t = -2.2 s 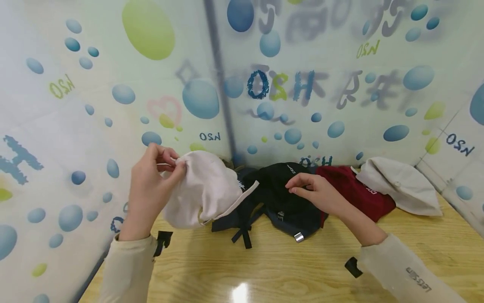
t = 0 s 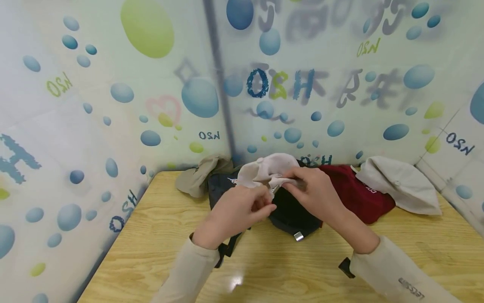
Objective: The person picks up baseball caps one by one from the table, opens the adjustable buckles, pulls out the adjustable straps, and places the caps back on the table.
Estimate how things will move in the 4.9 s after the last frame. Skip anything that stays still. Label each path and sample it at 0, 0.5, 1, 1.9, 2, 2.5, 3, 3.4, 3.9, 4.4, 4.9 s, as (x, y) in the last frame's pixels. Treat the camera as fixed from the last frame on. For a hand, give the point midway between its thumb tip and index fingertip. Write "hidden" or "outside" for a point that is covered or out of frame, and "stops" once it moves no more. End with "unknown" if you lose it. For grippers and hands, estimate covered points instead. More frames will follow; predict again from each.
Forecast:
left hand: (266, 203) (265, 193) (265, 190) (263, 193) (263, 193) (258, 190) (260, 191) (259, 188) (263, 190) (252, 187) (256, 187)
right hand: (279, 184) (279, 184) (275, 190) (272, 193) (272, 194) (272, 191) stops

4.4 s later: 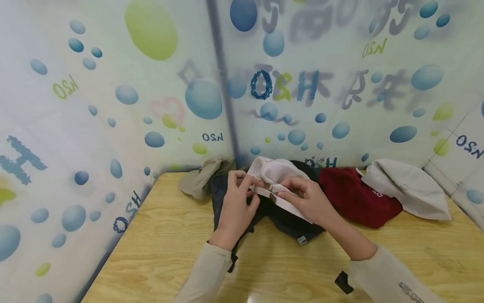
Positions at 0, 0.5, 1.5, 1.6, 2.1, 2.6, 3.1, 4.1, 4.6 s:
left hand: (255, 190) (259, 190) (247, 185) (245, 185) (249, 182) (261, 189) (254, 193) (240, 191) (248, 187)
right hand: (274, 193) (272, 193) (276, 194) (277, 194) (276, 194) (275, 194) (274, 195) (280, 198) (282, 200)

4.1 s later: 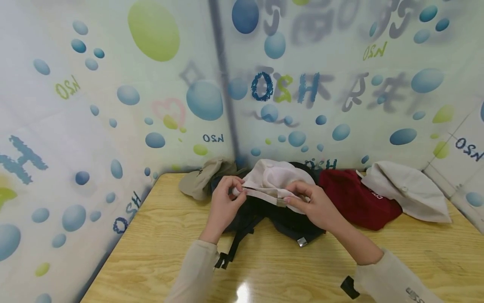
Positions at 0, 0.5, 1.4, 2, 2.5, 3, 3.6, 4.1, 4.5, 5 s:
pale pink baseball cap: (277, 179) (279, 181) (279, 188) (247, 178) (184, 182) (165, 185) (168, 208) (171, 209) (172, 205) (163, 206)
left hand: (240, 192) (249, 188) (267, 175) (230, 148) (171, 153) (145, 159) (152, 194) (151, 202) (151, 202) (160, 190)
right hand: (281, 199) (282, 201) (287, 205) (300, 191) (298, 193) stops

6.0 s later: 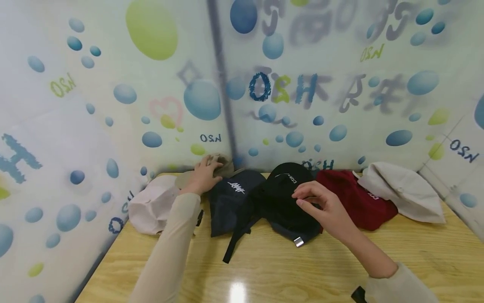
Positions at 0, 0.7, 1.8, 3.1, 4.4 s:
khaki baseball cap: (205, 173) (206, 170) (223, 147) (268, 163) (261, 164)
left hand: (217, 170) (215, 163) (202, 129) (255, 138) (266, 184)
right hand: (293, 199) (291, 202) (283, 194) (284, 169) (281, 183)

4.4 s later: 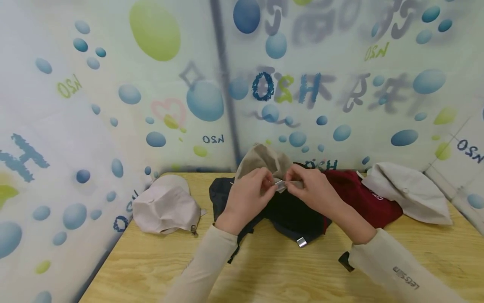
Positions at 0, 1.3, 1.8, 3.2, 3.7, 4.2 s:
left hand: (268, 183) (264, 192) (262, 190) (262, 191) (265, 187) (254, 184)
right hand: (284, 183) (271, 186) (268, 189) (273, 187) stops

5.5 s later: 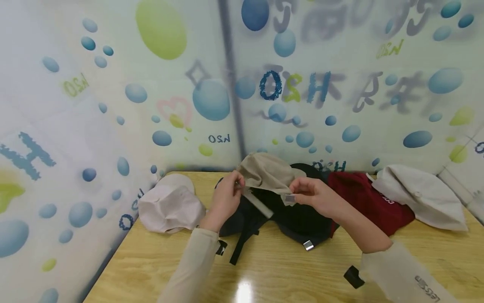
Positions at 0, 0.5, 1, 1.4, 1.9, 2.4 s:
khaki baseball cap: (266, 174) (268, 182) (264, 182) (224, 170) (197, 176) (194, 186)
left hand: (238, 188) (243, 165) (248, 158) (206, 141) (180, 150) (191, 169)

